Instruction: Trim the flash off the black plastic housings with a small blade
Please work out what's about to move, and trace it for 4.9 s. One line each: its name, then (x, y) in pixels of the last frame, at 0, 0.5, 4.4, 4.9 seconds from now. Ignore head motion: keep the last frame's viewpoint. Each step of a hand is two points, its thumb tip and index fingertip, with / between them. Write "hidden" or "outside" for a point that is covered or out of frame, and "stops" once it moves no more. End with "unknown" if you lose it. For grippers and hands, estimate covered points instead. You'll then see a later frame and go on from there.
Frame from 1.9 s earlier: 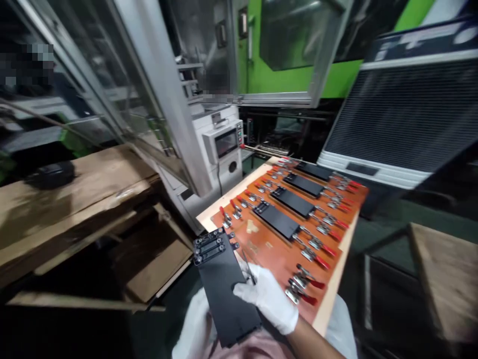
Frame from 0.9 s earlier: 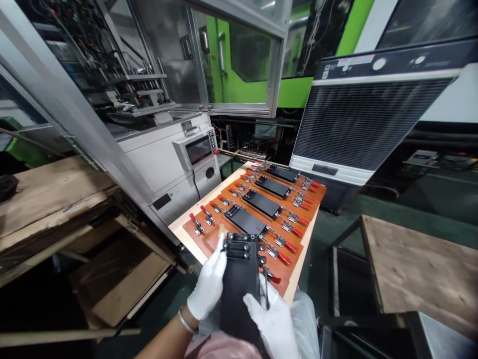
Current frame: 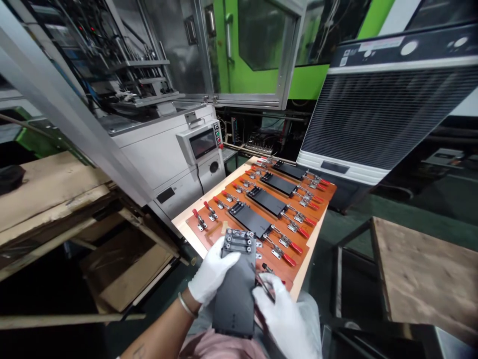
black plastic housing: (236, 285) (226, 316) (229, 328) (228, 329)
small metal trimming blade: (265, 287) (242, 272) hidden hidden
left hand: (239, 252)/(241, 238) (240, 281)/(246, 266) (242, 263)/(239, 288) (245, 261)/(239, 284)
right hand: (257, 287)/(257, 277) (251, 275)/(248, 284) unknown

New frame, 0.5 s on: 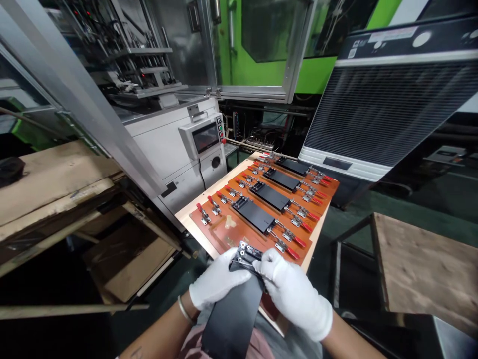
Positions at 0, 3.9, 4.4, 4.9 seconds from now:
black plastic housing: (235, 306) (239, 317) (238, 319) (238, 311)
small metal trimming blade: (250, 264) hidden hidden (262, 274)
left hand: (248, 273)/(253, 259) (249, 256)/(246, 280) (252, 254)/(246, 276) (259, 276)/(261, 276)

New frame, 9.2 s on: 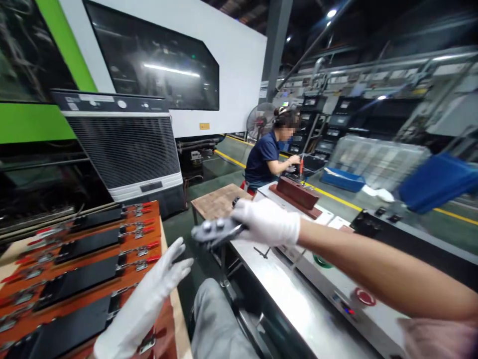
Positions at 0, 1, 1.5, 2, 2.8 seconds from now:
black plastic housing: (220, 229) (301, 184) (299, 191) stops
right hand: (233, 235)/(238, 224) (295, 172)/(302, 174) (294, 182)/(299, 184) (293, 216)/(293, 220) (270, 251)/(267, 248)

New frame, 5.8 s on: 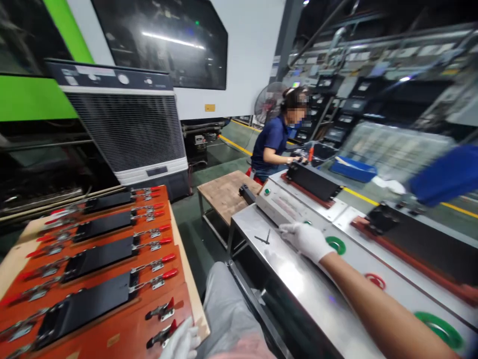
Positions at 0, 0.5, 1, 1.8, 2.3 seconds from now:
black plastic housing: (424, 244) (441, 244) (246, 193) outside outside
small metal trimming blade: (280, 230) hidden hidden outside outside
right hand: (287, 232)/(282, 227) (441, 232)/(443, 234) (236, 187)/(243, 181) outside outside

